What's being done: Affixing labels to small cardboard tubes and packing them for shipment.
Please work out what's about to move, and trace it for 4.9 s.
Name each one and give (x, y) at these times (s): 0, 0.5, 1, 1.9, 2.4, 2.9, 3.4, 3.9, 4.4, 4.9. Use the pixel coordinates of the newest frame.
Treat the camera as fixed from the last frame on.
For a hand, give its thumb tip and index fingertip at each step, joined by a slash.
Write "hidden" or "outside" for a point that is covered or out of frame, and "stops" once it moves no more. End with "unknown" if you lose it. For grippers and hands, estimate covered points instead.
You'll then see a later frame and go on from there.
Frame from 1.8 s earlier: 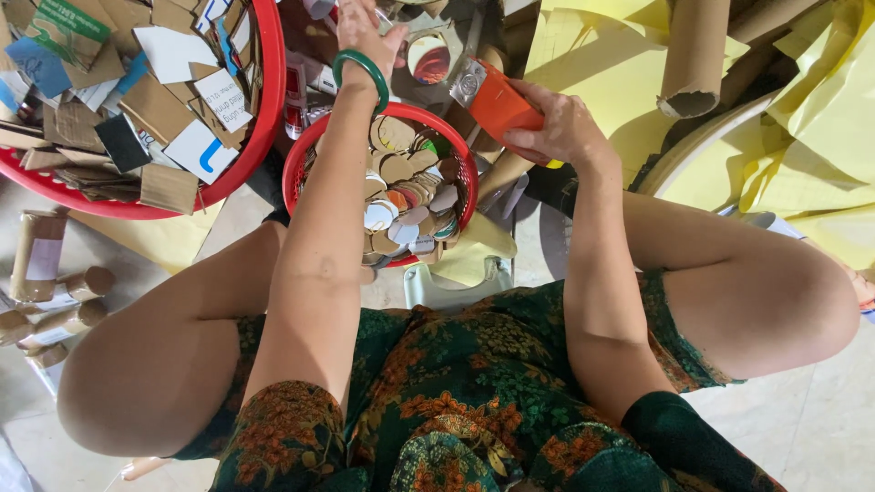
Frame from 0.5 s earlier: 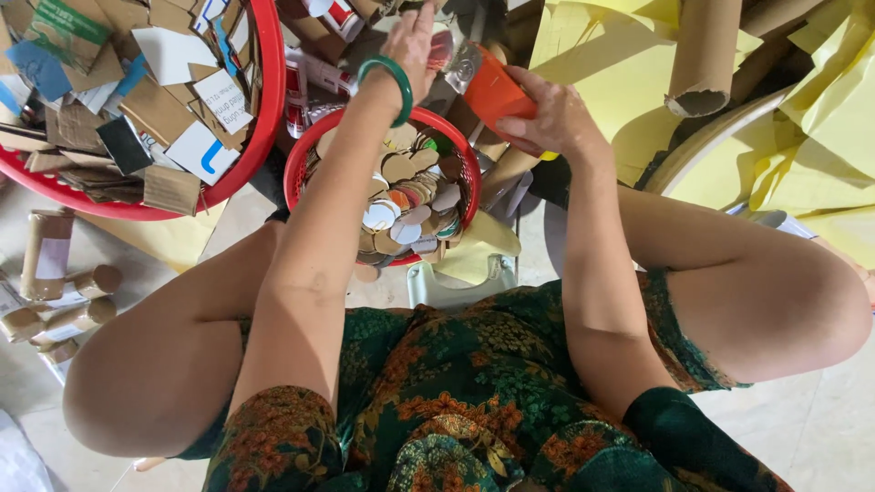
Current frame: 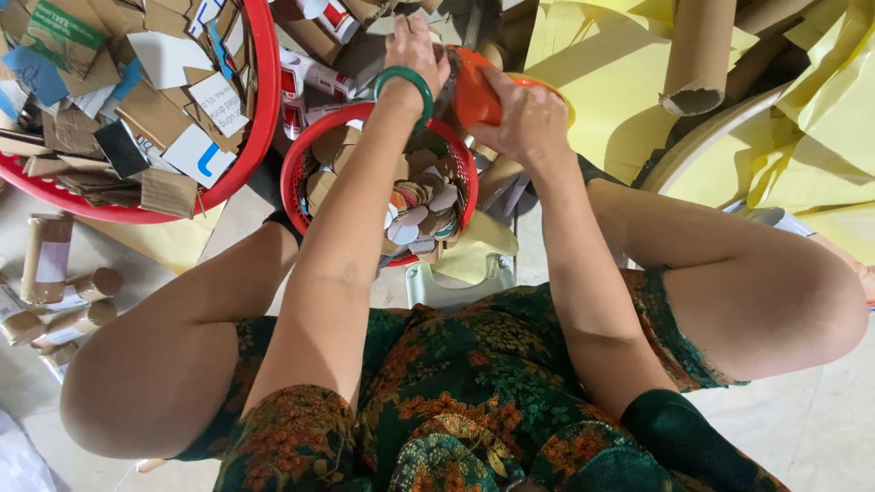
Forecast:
orange tape dispenser: (474, 90) (475, 95) (468, 68) (517, 78) (471, 94) (456, 100) (596, 23) (487, 16) (565, 11) (586, 17)
brown cardboard tube: (415, 51) (415, 51) (415, 51) (415, 51) (415, 51) (393, 30) outside (431, 50) stops
left hand: (444, 56)/(412, 13) (414, 86)/(432, 13) (383, 17)/(400, 8) (352, 25)/(355, 28) (414, 40)/(389, 29) (417, 54)/(390, 24) outside outside (398, 26)/(426, 24) (382, 27)/(402, 53)
right hand: (473, 133)/(489, 70) (475, 132)/(490, 77) (485, 109)/(472, 33) (533, 113)/(524, 48) (470, 119)/(478, 65) (455, 141)/(464, 80) (620, 46)/outside (488, 57)/outside (545, 25)/outside (580, 9)/outside

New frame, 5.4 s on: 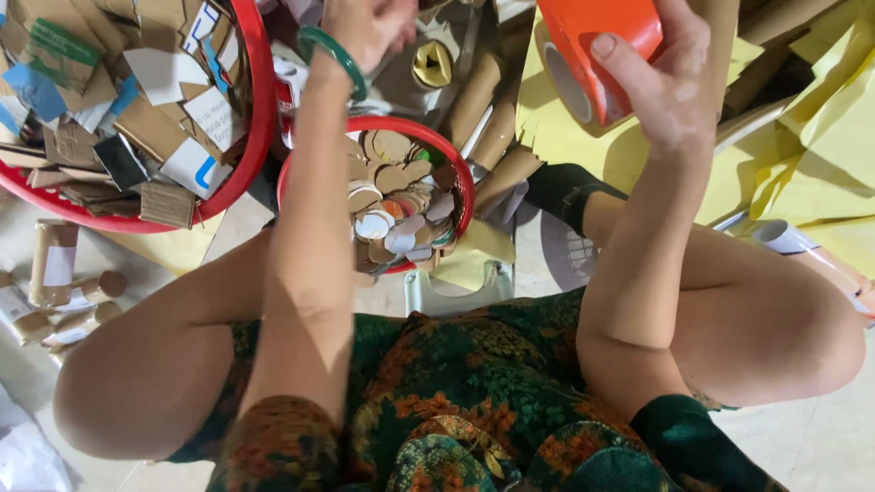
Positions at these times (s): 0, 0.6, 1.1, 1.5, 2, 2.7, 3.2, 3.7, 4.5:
orange tape dispenser: (599, 48) (573, 58) (556, 52) (551, 56) (505, 65) (527, 100) (499, 104) (493, 106) (516, 80)
left hand: (410, 39)/(406, 54) (391, 167)/(389, 157) (408, 50)/(408, 47) (410, 49)/(404, 46) (424, 8)/(436, 8) (398, 38)/(400, 46) (405, 45)/(399, 50) (455, 70)/(423, 32) (427, 41)/(439, 32)
right hand: (598, 44)/outside (573, 55)/(592, 12) (566, 72)/(582, 20) (559, 89)/(575, 39) (527, 120)/(528, 45) (528, 131)/(543, 81) (500, 132)/(514, 82) (492, 135)/(509, 85) (535, 140)/(530, 65)

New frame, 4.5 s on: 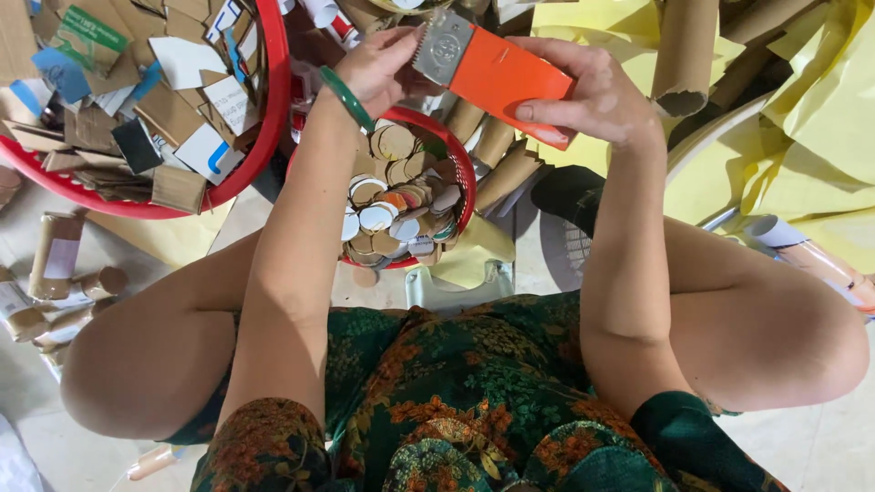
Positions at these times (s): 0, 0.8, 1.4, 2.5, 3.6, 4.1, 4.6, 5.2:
orange tape dispenser: (503, 77) (533, 103) (476, 101) (330, 258) stops
brown cardboard tube: (429, 62) (429, 62) (429, 62) (393, 82) (377, 127) (338, 181) stops
round cardboard disc: (428, 66) (428, 66) (428, 66) hidden (378, 118) (353, 129) stops
white barcode shipping label: hidden hidden hidden hidden outside (309, 65) (321, 91) (353, 114)
left hand: (418, 36)/(429, 29) (379, 36)/(383, 44) (399, 57)/(376, 44) (351, 8)/(355, 5) (404, 142)/(343, 81) (303, 66)/(303, 43) (323, 93)/(332, 69) (347, 101)/(320, 80)
right hand: (519, 117)/(513, 50) (547, 130)/(551, 81) (484, 134)/(493, 85) (405, 133)/(418, 61) outside (369, 104)/(366, 99) (393, 116)/(392, 112) (391, 108)/(395, 111)

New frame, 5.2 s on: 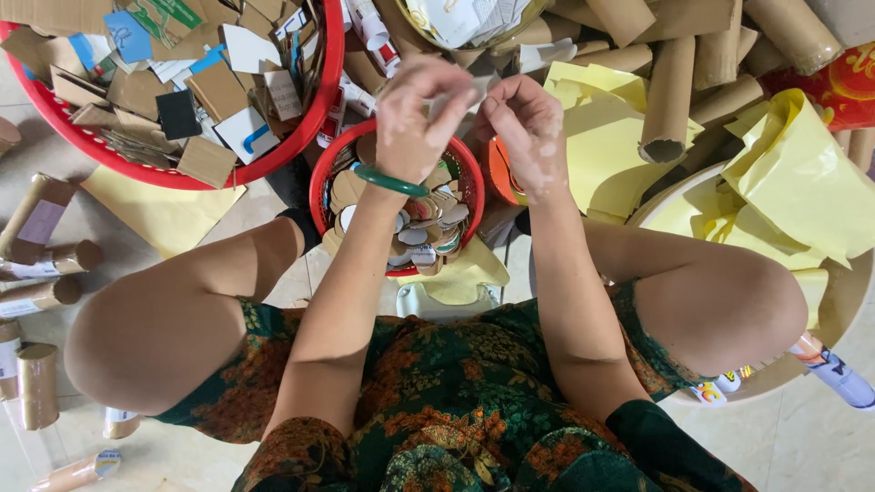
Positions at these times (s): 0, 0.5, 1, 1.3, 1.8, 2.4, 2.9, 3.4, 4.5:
brown cardboard tube: (426, 155) (426, 155) (426, 155) (426, 155) (436, 134) (438, 130) (449, 130) (461, 130) (502, 128)
round cardboard disc: (436, 118) (436, 118) (436, 118) (436, 118) (438, 117) (442, 66) (454, 58) (473, 57) hidden
white barcode shipping label: (458, 98) (481, 99) (459, 90) (394, 62) (479, 80) (493, 124) (480, 130) (469, 133) (492, 134)
white label backing sheet: hidden hidden (489, 73) (505, 84) (552, 57) stops
left hand: (462, 85)/(447, 62) (474, 109)/(474, 100) (409, 82)/(415, 86) (337, 65)/(345, 65) (450, 133)/(438, 128) (420, 111)/(446, 122) (442, 115)/(457, 103) (438, 115)/(462, 104) (499, 183)/(488, 137)
right hand: (488, 102)/(489, 106) (490, 102)/(495, 102) (515, 101)/(521, 100) (539, 103)/(544, 105) (500, 101)/(501, 83) (517, 118)/(524, 101) (499, 125)/(507, 108) (485, 130)/(505, 88) (526, 86)/(525, 67)

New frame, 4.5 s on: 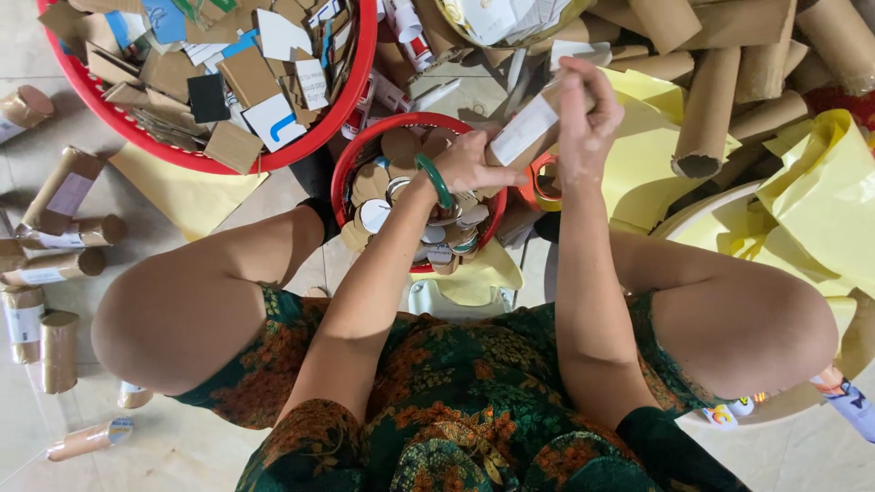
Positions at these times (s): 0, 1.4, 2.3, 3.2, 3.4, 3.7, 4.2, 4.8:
brown cardboard tube: (533, 126) (147, 212) stops
white barcode shipping label: (524, 131) (136, 222) stops
rolled cartoon character print: hidden hidden (396, 15) (508, 113) (489, 114) (482, 109) (422, 91) (474, 107)
white printed shipping label: hidden hidden hidden hidden hidden hidden (412, 80) (479, 100)
left hand: (522, 181)/(513, 136) (397, 55)/(389, 29) (429, 47)/(417, 38) (501, 128)/(495, 124) (492, 119)/(498, 107) (469, 108)/(483, 104) (432, 82)/(428, 77) (484, 103)/(468, 83)
right hand: (559, 86)/(559, 66) (526, 84)/(519, 79) (517, 113)/(510, 107) (526, 109)/(518, 101) (515, 113)/(519, 96) (494, 136)/(499, 125) (506, 122)/(514, 115) (507, 116)/(512, 95)

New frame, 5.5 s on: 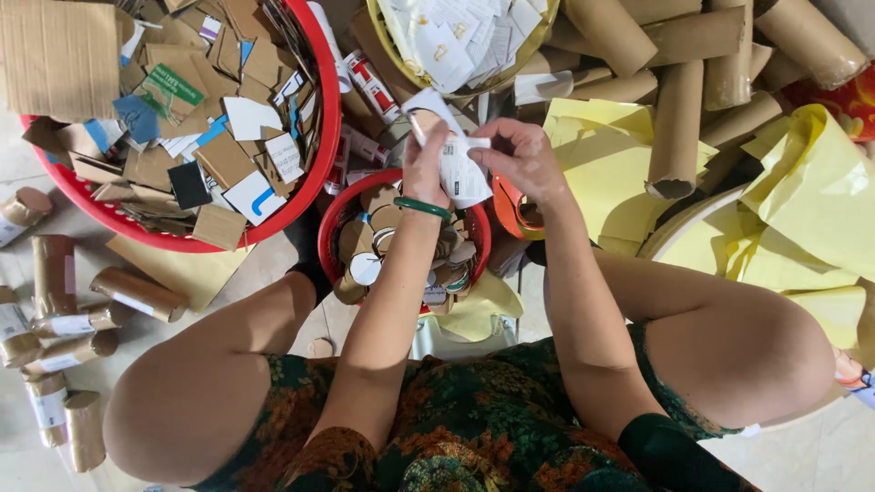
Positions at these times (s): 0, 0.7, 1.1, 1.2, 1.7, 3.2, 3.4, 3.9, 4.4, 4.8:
rolled cartoon character print: (437, 137) (354, 141) (438, 144) (450, 147) (459, 134) (487, 78) (489, 78) (453, 87) (470, 118) (497, 112)
white printed shipping label: (465, 169) (491, 62) hidden hidden hidden hidden hidden hidden hidden hidden
left hand: (442, 126)/(435, 118) (348, 117)/(347, 110) (432, 135)/(431, 112) (447, 138)/(447, 117) (452, 119)/(463, 113) (483, 82)/(486, 59) (483, 80)/(487, 55) (449, 77)/(456, 53) (474, 81)/(479, 66) (503, 106)/(504, 77)
right hand: (476, 153)/(476, 135) (524, 81)/(525, 65) (508, 99)/(506, 90) (515, 97)/(512, 88) (516, 94)/(513, 84) (586, 81)/(574, 77) (592, 76)/(578, 73) (664, 76)/(646, 81) unknown

